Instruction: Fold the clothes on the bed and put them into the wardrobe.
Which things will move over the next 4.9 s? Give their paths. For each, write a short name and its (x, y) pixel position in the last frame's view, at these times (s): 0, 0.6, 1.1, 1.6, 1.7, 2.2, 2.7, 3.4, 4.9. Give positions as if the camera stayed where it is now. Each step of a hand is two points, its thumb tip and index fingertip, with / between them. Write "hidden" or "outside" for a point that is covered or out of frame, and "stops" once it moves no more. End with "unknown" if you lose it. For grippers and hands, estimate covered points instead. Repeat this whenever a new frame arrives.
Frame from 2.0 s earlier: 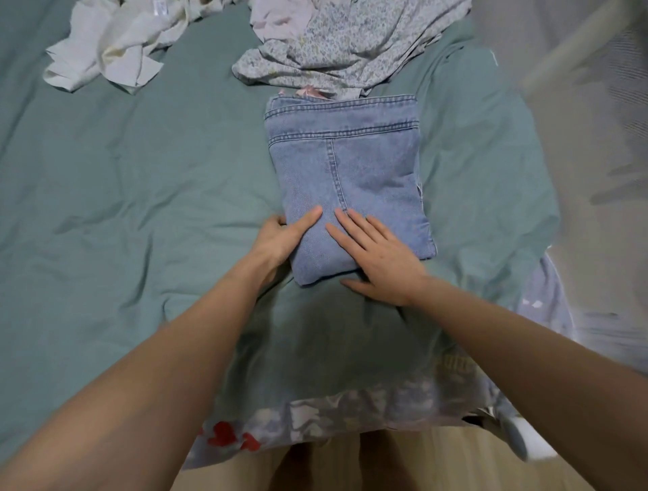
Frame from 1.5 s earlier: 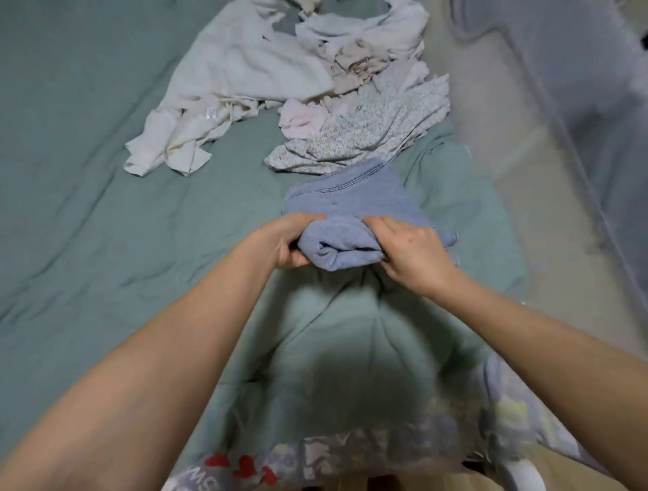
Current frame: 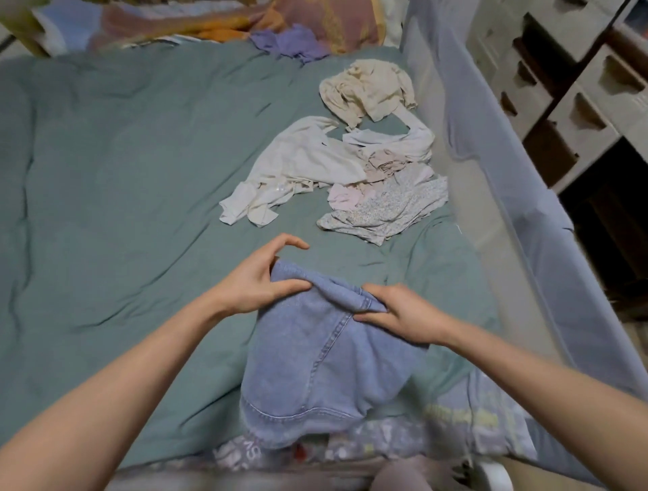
folded light blue denim garment: (324, 349) (318, 332) (323, 329) (325, 332) (325, 332) (366, 273) (524, 430) hidden hidden
left hand: (311, 282)/(308, 246) (304, 289)/(292, 290) (304, 314)/(283, 320) (356, 304)/(345, 290) (358, 301)/(341, 293) (392, 223)/(365, 224) (616, 382)/(542, 374) unknown
right hand: (352, 316)/(367, 313) (336, 291)/(345, 292) (348, 318)/(373, 314) (339, 342)/(350, 340) (342, 342)/(349, 342) (388, 312)/(392, 281) outside unknown

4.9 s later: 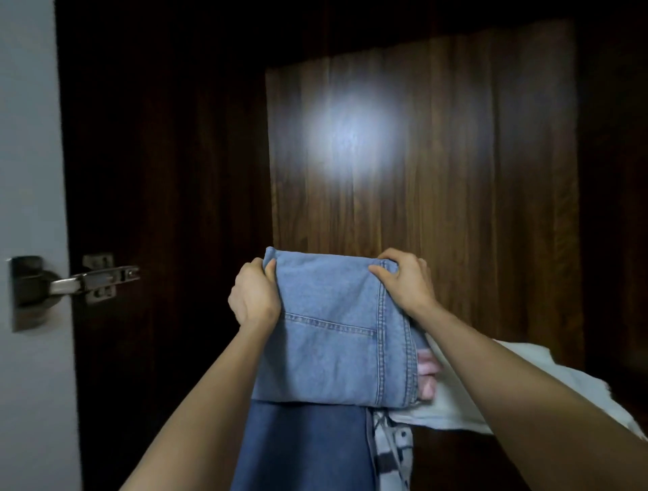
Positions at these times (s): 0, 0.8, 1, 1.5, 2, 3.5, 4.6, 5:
folded light blue denim garment: (336, 329) (318, 346) (317, 349) (318, 359) (320, 349) hidden hidden hidden
left hand: (267, 257)/(267, 276) (305, 316)/(296, 316) (312, 325)/(301, 324) (317, 331)/(308, 326) (298, 317)/(294, 315) unknown
right hand: (370, 266)/(375, 263) (342, 302)/(358, 299) (340, 310)/(340, 287) (336, 334)/(345, 322) (359, 334)/(357, 336) unknown

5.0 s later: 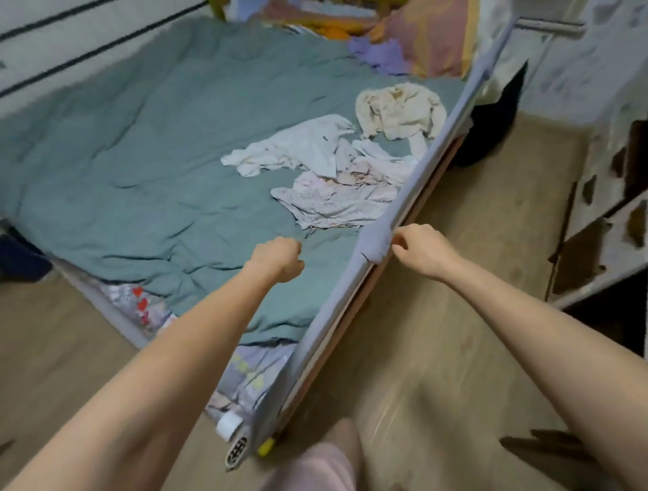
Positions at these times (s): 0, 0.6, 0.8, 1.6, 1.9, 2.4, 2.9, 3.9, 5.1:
white floral baby pants: (329, 208) (329, 208) (329, 208) (335, 184) (310, 129) (286, 126) (241, 90) (291, 124) (271, 140)
left hand: (299, 258)/(293, 252) (303, 194)/(297, 193) (301, 193)/(295, 195) (295, 184)/(279, 189) (267, 136)/(270, 150) (256, 119)/(270, 124) (196, 32)/(217, 51) (258, 98)/(252, 99) (216, 121)/(210, 127)
right hand: (398, 244)/(395, 247) (355, 174)/(355, 177) (337, 172)/(341, 175) (301, 168)/(305, 163) (277, 100)/(281, 101) (279, 87)/(290, 85) (253, 52)/(232, 58) (276, 98)/(278, 93) (260, 80)/(262, 87)

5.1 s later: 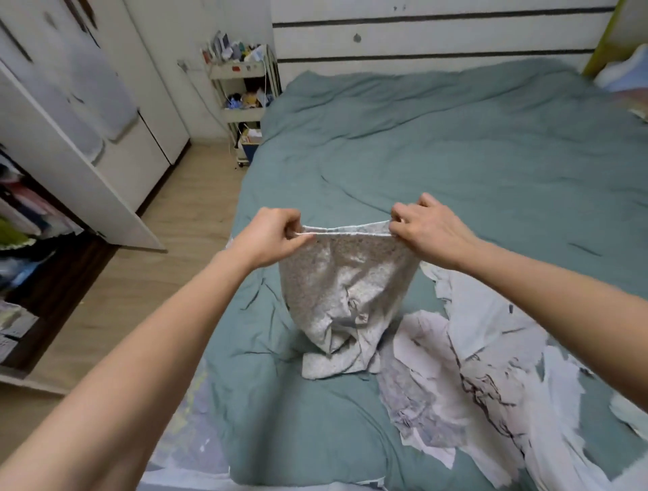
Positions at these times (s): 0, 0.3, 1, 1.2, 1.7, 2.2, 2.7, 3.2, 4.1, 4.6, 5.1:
white floral baby pants: (346, 299) (365, 192) (366, 250) (351, 191) (344, 105) (348, 276) (342, 327) (343, 327) (323, 317) (317, 311) (323, 310)
left hand: (307, 237)/(292, 239) (314, 115)/(293, 125) (313, 195)/(304, 195) (292, 127)/(299, 128) (290, 106)/(287, 81) (302, 321)/(303, 322) (301, 395)/(290, 396) (355, 361)/(353, 365) (313, 368)/(305, 376) (294, 359)/(287, 361) (294, 371)/(289, 373)
right hand: (407, 232)/(406, 238) (435, 103)/(431, 111) (409, 171)/(407, 162) (406, 141)/(394, 117) (406, 108)/(398, 70) (381, 320)/(380, 322) (367, 401)/(373, 404) (389, 343)/(381, 340) (345, 310)/(333, 309) (320, 300)/(317, 292) (318, 376)/(322, 368)

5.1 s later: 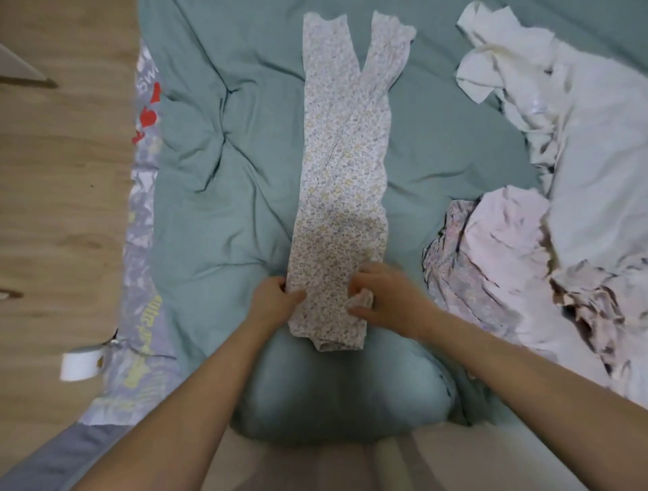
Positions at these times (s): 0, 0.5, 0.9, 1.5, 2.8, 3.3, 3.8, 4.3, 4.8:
white floral baby pants: (344, 192) (344, 189) (348, 192) (354, 201) (346, 204) (352, 205) (350, 212) (355, 167) (341, 143)
left hand: (304, 292)/(295, 292) (314, 297)/(315, 299) (334, 322)/(331, 326) (345, 219)/(324, 207) (347, 221)/(346, 227) (371, 232)/(363, 206) (332, 125)/(335, 128) (362, 60)/(356, 87) outside/(304, 2)
right hand: (351, 309)/(358, 297) (373, 309)/(365, 309) (377, 335)/(367, 335) (411, 230)/(386, 221) (371, 240)/(369, 220) (408, 232)/(421, 236) (403, 114)/(410, 124) (373, 33)/(367, 39) (333, 19)/(335, 15)

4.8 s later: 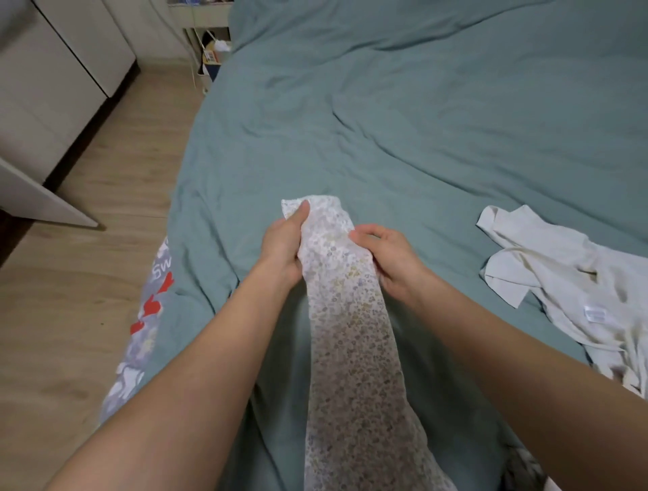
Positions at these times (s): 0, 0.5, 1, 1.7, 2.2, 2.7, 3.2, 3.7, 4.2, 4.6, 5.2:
white floral baby pants: (354, 370) (357, 375) (358, 380) (355, 412) (366, 459) (367, 464) (365, 463) (368, 457) (370, 478) outside outside
left hand: (313, 211)/(320, 218) (323, 243)/(332, 230) (321, 240)/(316, 254) (317, 321)/(312, 326) (328, 388)/(317, 411) (310, 402)/(308, 414) (312, 443)/(299, 487) (310, 443)/(303, 455) outside outside outside
right hand: (347, 239)/(349, 237) (364, 262)/(369, 255) (351, 229)/(351, 238) (385, 305)/(387, 299) (410, 387)/(418, 417) (413, 431)/(430, 448) (435, 476)/(446, 485) (443, 477)/(450, 477) outside outside outside

